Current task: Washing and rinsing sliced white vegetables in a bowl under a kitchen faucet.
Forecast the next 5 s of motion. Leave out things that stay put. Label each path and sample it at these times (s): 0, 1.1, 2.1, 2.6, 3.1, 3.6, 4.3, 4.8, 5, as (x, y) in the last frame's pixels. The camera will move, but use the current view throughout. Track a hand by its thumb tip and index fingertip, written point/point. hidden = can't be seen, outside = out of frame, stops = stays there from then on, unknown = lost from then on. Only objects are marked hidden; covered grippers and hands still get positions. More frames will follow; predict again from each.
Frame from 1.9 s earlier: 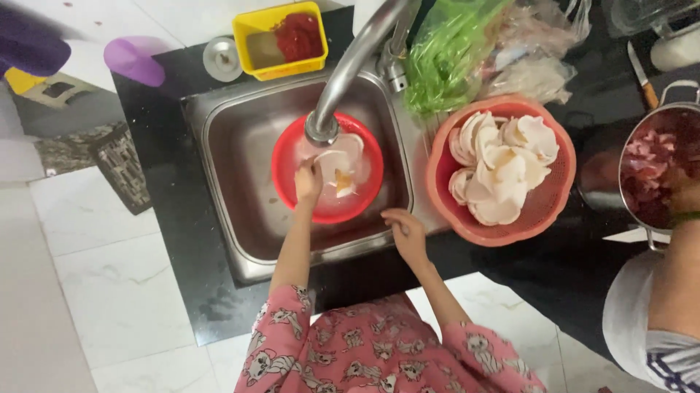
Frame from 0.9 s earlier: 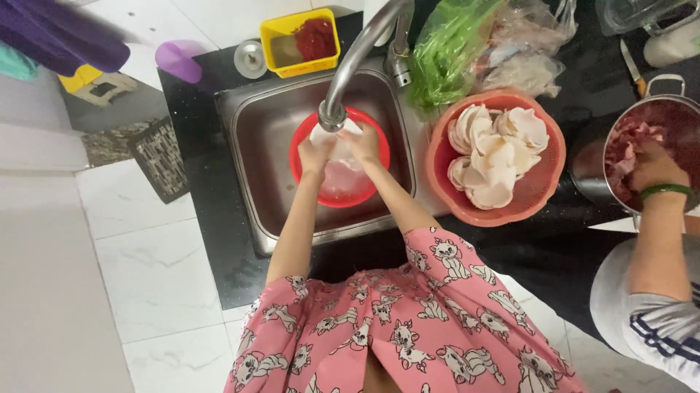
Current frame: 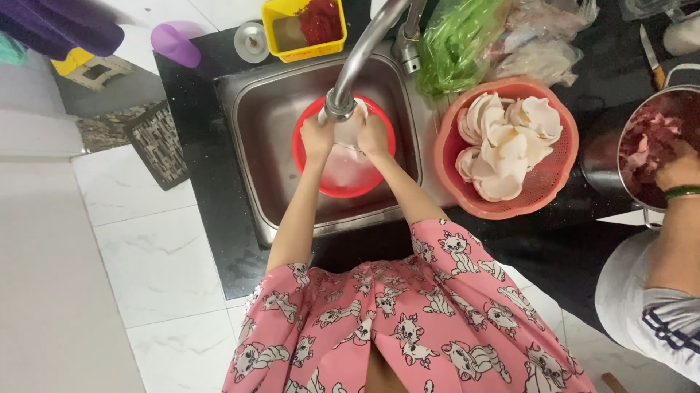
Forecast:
large white vegetable slice: (346, 122) (349, 119) (341, 122) (351, 132) (459, 130) (512, 122) (508, 113) stops
left hand: (331, 118)/(327, 117) (350, 115)/(331, 100) (331, 113)/(324, 103) (328, 106)/(333, 109) (321, 132)/(330, 129) (325, 167)/(318, 162) (345, 179)/(345, 181) (342, 142)/(336, 130) (338, 125)/(340, 128)
right hand: (356, 107)/(360, 126) (345, 104)/(346, 106) (358, 91)/(350, 97) (362, 112)/(362, 118) (456, 152)/(453, 147) (482, 158)/(492, 127) (413, 208)/(397, 200) (354, 143)/(365, 126) (345, 113)/(342, 103)

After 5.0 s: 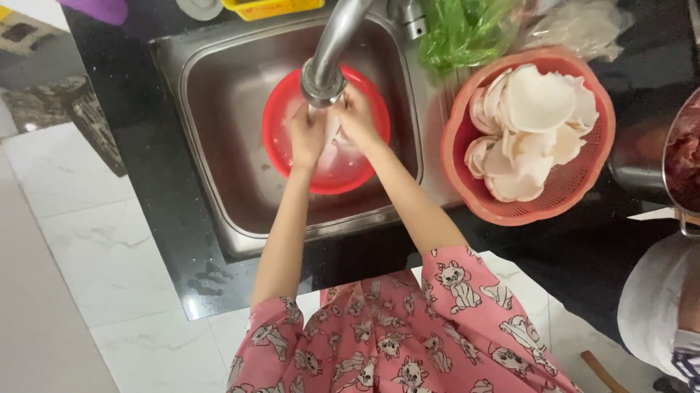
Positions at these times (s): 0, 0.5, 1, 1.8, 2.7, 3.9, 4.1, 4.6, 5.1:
curved white vegetable slice: (330, 126) (331, 126) (279, 109) (326, 121) (478, 110) (538, 108) stops
small white vegetable slice: hidden hidden hidden hidden hidden (288, 131) (302, 127) (327, 123) (326, 113)
left hand: (320, 111)/(323, 115) (313, 104)/(316, 118) (267, 100)/(281, 100) (313, 91)/(303, 75) (302, 159)/(298, 157) (287, 153)/(284, 143) (288, 135)/(275, 120) (313, 123)/(301, 108) (314, 116)/(304, 105)
right hand: (328, 96)/(325, 82) (321, 84)/(323, 82) (304, 76)/(299, 59) (326, 88)/(319, 80) (504, 116)/(512, 102) (375, 152)/(368, 137) (350, 152)/(348, 118) (335, 114)/(337, 88) (334, 103)/(336, 91)

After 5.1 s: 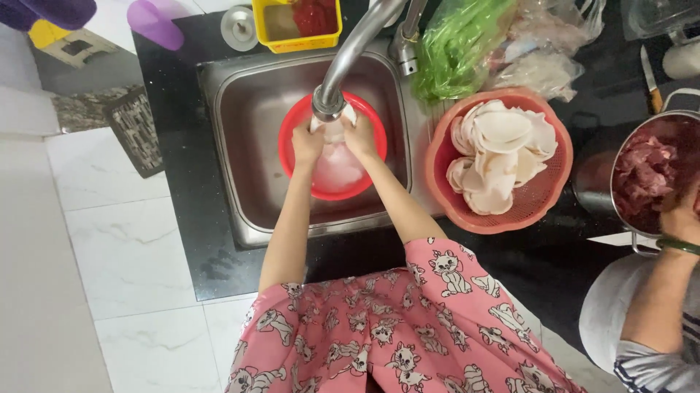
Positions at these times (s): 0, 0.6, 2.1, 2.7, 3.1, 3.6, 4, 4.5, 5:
small white vegetable slice: (334, 126) (334, 125) (336, 121) (338, 126) (429, 150) (453, 166) stops
left hand: (324, 127)/(316, 119) (322, 124)/(314, 118) (338, 133)/(338, 120) (327, 118)/(319, 111) (314, 166)/(313, 165) (310, 181)/(311, 178) (318, 135)/(294, 141) (337, 127)/(318, 123) (319, 133)/(321, 125)
right hand: (341, 117)/(343, 108) (339, 120)/(345, 120) (341, 84)/(323, 100) (339, 107)/(341, 105) (418, 175)/(430, 168) (440, 179)/(456, 155) (407, 206)/(401, 199) (411, 215)/(396, 212) (385, 201)/(373, 194)

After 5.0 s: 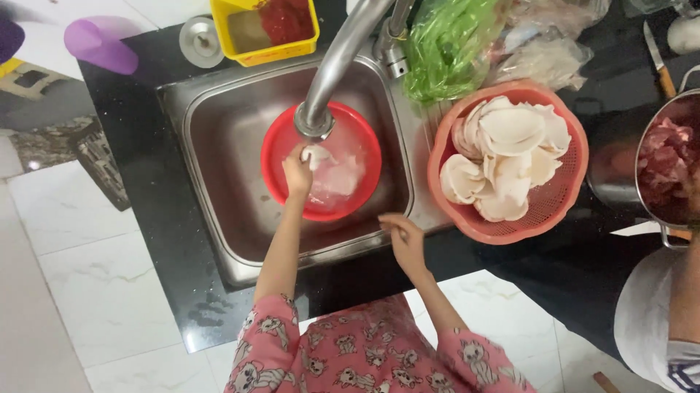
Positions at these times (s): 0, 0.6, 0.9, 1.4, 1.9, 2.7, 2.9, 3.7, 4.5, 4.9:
white vegetable slice with orange spot: (318, 159) (330, 145) (334, 143) (337, 138) (311, 137) (440, 169) (477, 172) (469, 176) stops
half-round white vegetable slice: hidden hidden hidden hidden hidden hidden hidden hidden (333, 161) (322, 148)
left hand: (310, 151)/(311, 142) (314, 137)/(314, 131) (312, 133)/(319, 143) (314, 136)/(321, 141) (310, 140)/(304, 127) (303, 177)/(302, 170) (307, 180)/(308, 173) (317, 184)/(315, 182) (332, 180)/(330, 171) (323, 154)/(287, 126)
right hand: (393, 224)/(380, 218) (323, 158)/(340, 130) (343, 140)/(341, 124) (332, 133)/(335, 128) (327, 137)/(326, 119) (459, 168)/(460, 158) (485, 181)/(478, 183) (482, 227)/(473, 217) (345, 162)/(334, 172) (317, 144)/(322, 124)

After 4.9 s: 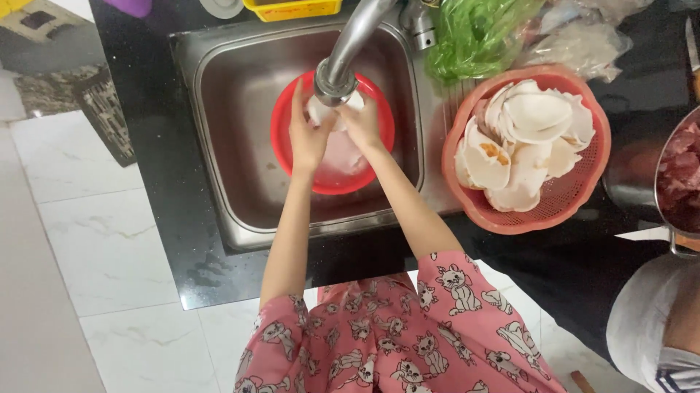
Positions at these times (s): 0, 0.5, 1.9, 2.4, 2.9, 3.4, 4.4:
half-round white vegetable slice: (334, 110) (315, 94) (334, 107) (340, 106) (379, 109) (497, 165) (490, 168)
left hand: (335, 116)/(300, 81) (315, 83)/(325, 117) (318, 93)/(324, 88) (330, 99)/(332, 105) (319, 128)/(319, 126) (337, 153)/(312, 141) (328, 145)/(318, 136)
right hand: (328, 106)/(336, 85) (350, 93)/(345, 91) (330, 92)/(333, 69) (335, 98)/(339, 94) (382, 128)/(389, 124) (467, 173)/(475, 165) (380, 168)/(386, 149)

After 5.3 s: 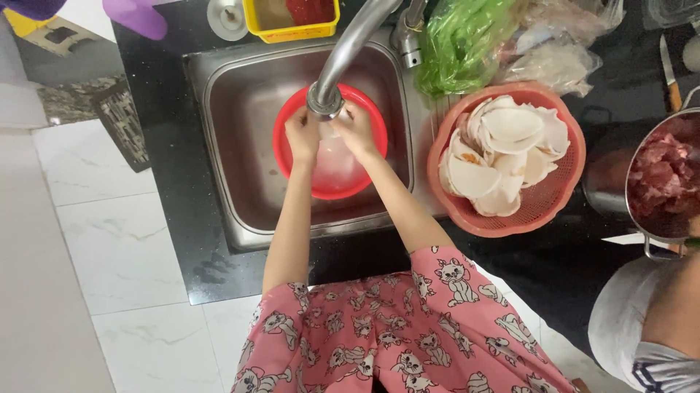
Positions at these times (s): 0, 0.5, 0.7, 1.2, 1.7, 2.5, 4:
thin white vegetable slice: (328, 127) (324, 125) (319, 123) (319, 122) (327, 124) (478, 172) (478, 180)
left hand: (313, 112)/(319, 116) (311, 115)/(317, 116) (306, 112)/(315, 115) (314, 116)/(311, 112) (314, 116)/(316, 114) (314, 165)/(303, 144) (333, 130)/(321, 111)
right hand: (323, 117)/(327, 108) (337, 116)/(327, 107) (333, 120)/(330, 119) (323, 126)/(321, 110) (338, 118)/(336, 121) (492, 175)/(505, 163) (331, 120)/(341, 121)

